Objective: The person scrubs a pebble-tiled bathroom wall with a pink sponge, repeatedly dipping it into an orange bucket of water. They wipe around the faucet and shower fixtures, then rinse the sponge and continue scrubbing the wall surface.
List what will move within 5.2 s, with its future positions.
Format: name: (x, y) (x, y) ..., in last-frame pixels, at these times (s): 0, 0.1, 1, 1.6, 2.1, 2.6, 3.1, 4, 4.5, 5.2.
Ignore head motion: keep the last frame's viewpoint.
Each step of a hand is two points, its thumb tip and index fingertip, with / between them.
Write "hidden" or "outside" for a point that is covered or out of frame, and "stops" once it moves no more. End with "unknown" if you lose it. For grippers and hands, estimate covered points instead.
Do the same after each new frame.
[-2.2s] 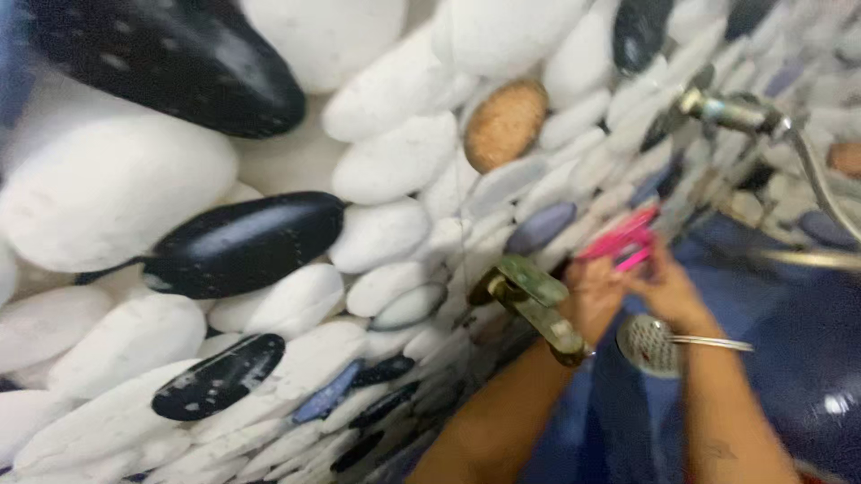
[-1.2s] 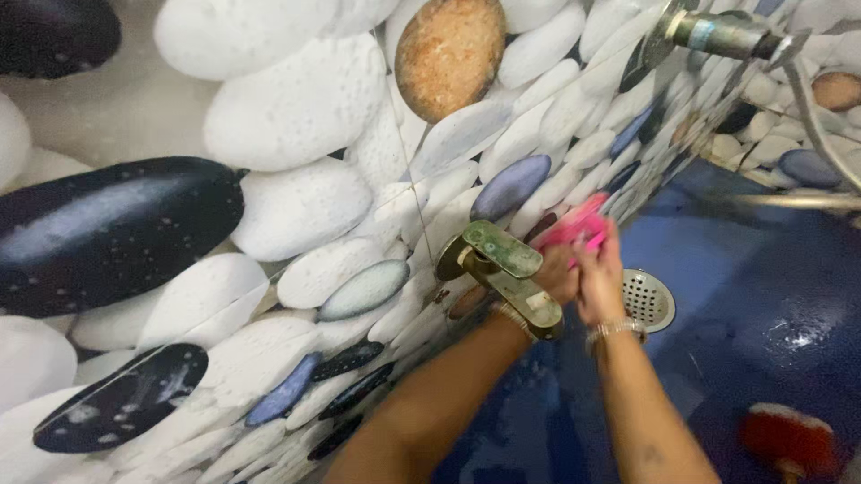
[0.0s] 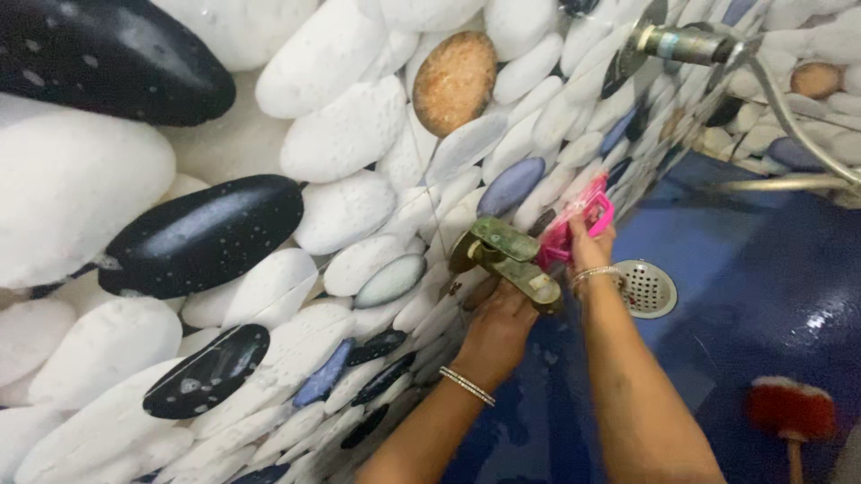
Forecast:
pink scrubber with handle: (576, 223) (567, 227) (570, 259) (543, 295) (565, 284) (556, 266) (568, 231) (568, 262) (591, 235) (593, 253)
left hand: (532, 315)/(538, 296) (529, 312)/(536, 288) (529, 343)/(534, 300) (539, 322)/(534, 303) (539, 328)/(544, 306) (546, 330)/(545, 318) (534, 295)/(547, 275) (550, 315)/(553, 286) (570, 277)/(583, 248) (574, 291)/(579, 270)
right hand: (567, 215)/(579, 210) (557, 222)/(558, 221) (567, 246)/(561, 251) (542, 270)/(540, 279) (555, 281)/(546, 285) (550, 262)/(544, 263) (562, 234)/(559, 235) (556, 250)/(549, 252) (592, 219)/(584, 221) (603, 240)/(598, 242)

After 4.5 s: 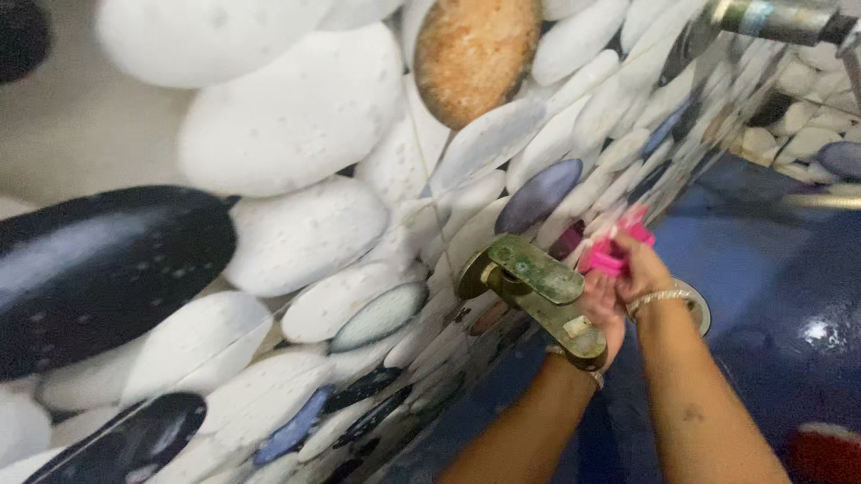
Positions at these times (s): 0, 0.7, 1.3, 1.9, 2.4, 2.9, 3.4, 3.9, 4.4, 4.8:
pink scrubber with handle: (615, 245) (614, 265) (657, 220) (659, 218) (625, 260) (511, 332) (538, 319) (473, 345) (572, 299) (555, 282)
left hand: (590, 290)/(606, 258) (593, 306)/(599, 283) (632, 263)/(632, 246) (604, 280)/(607, 259) (569, 349)/(571, 309) (479, 394)/(476, 358) (514, 387)/(511, 339) (444, 442)/(442, 379) (513, 343)/(517, 317) (513, 336)/(521, 317)
right hand: (618, 227)/(609, 229) (626, 251)/(620, 253) (657, 208)/(643, 219) (641, 226)/(634, 225) (604, 276)/(586, 268) (502, 339)/(501, 334) (526, 316)/(531, 304) (444, 364)/(459, 350) (557, 302)/(547, 296) (530, 301)/(544, 293)

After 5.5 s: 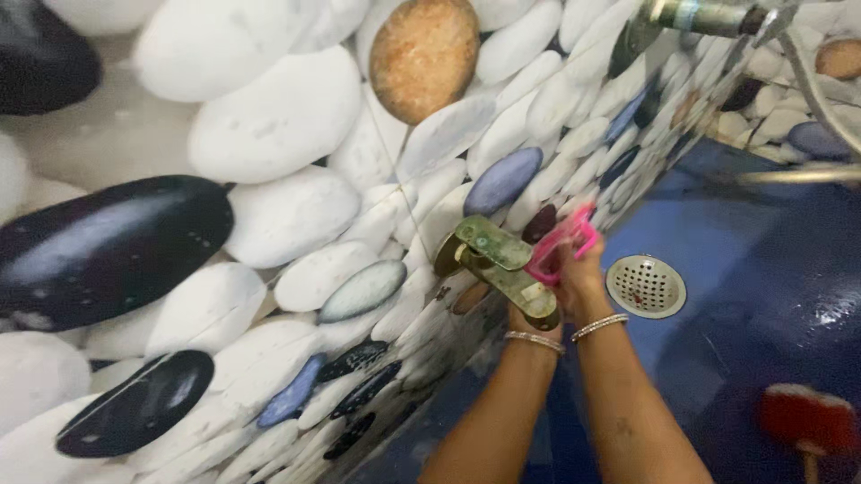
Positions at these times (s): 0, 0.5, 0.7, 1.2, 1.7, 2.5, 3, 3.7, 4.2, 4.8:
pink scrubber with handle: (561, 245) (580, 226) (518, 299) (450, 317) (427, 326) (438, 344) (448, 337) (407, 296) (394, 259) (509, 291)
left hand: (521, 266)/(536, 249) (526, 264)/(540, 247) (488, 304)/(503, 289) (424, 343)/(424, 320) (401, 355)/(401, 332) (429, 367)/(427, 339) (438, 355)/(431, 329) (427, 337)/(411, 319) (429, 320)/(384, 278) (505, 295)/(498, 276)
right hand: (557, 243)/(560, 232) (577, 223)/(581, 213) (518, 289)/(521, 276) (442, 319)/(456, 304) (413, 336)/(426, 317) (429, 343)/(434, 335) (438, 337)/(442, 324) (442, 295)/(419, 295) (442, 303)/(408, 303) (518, 304)/(514, 273)

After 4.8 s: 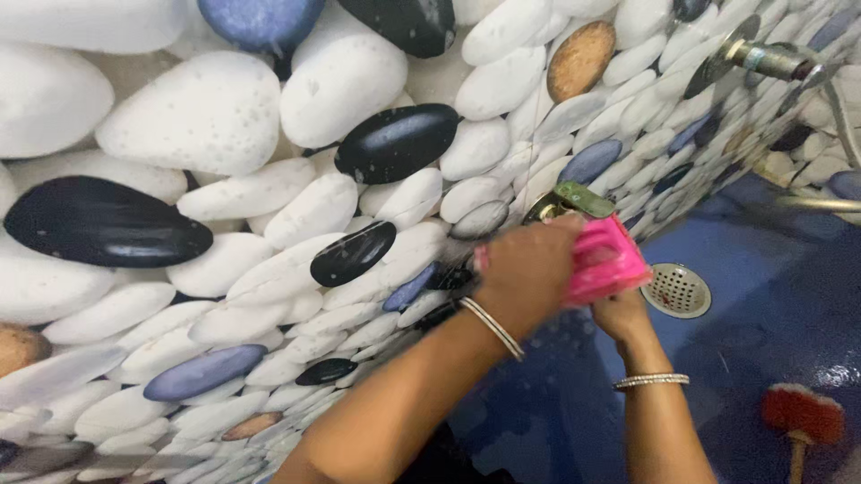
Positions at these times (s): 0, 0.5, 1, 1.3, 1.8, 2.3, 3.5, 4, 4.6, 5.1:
pink scrubber with handle: (579, 261) (575, 257) (582, 224) (570, 207) (573, 198) (587, 263) (481, 246) outside (481, 325) (552, 297)
left hand: (587, 253)/(583, 239) (591, 254)/(589, 251) (602, 223)/(574, 154) (594, 175)/(600, 160) (606, 158)/(600, 162) (620, 300)/(637, 255) (497, 288)/(526, 252) outside (483, 355)/(497, 335) (580, 326)/(590, 300)
right hand: (577, 280)/(578, 254) (633, 275)/(629, 271) (708, 206)/(698, 171) (637, 181)/(629, 168) (636, 176)/(630, 171) (622, 321)/(664, 233) (537, 241)/(507, 240) (564, 25)/outside (479, 369)/(481, 336) (538, 335)/(576, 310)

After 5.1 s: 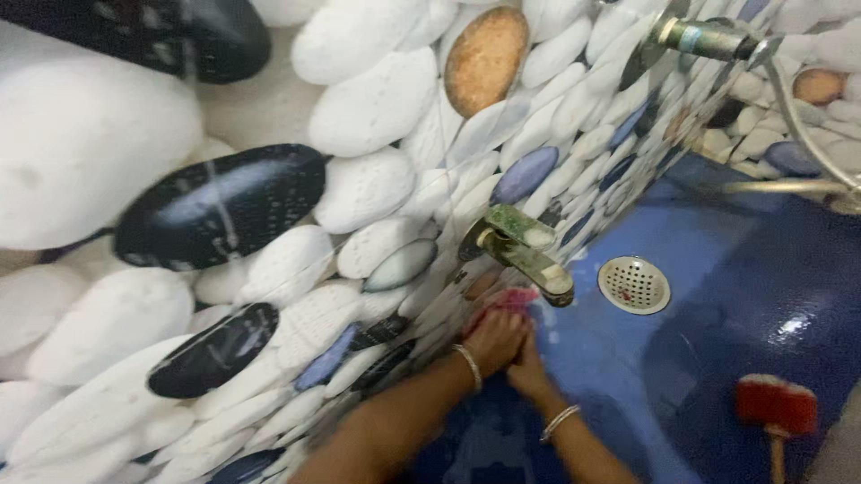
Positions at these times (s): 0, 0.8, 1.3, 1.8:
pink scrubber with handle: (502, 308) (491, 292) (434, 360) (432, 336)
left hand: (532, 336)/(537, 306) (490, 333)/(496, 318) (429, 408)/(442, 376) (429, 382)/(442, 354)
right hand: (496, 350)/(529, 315) (473, 332)/(489, 306) (412, 408)/(436, 366) (429, 391)/(452, 347)

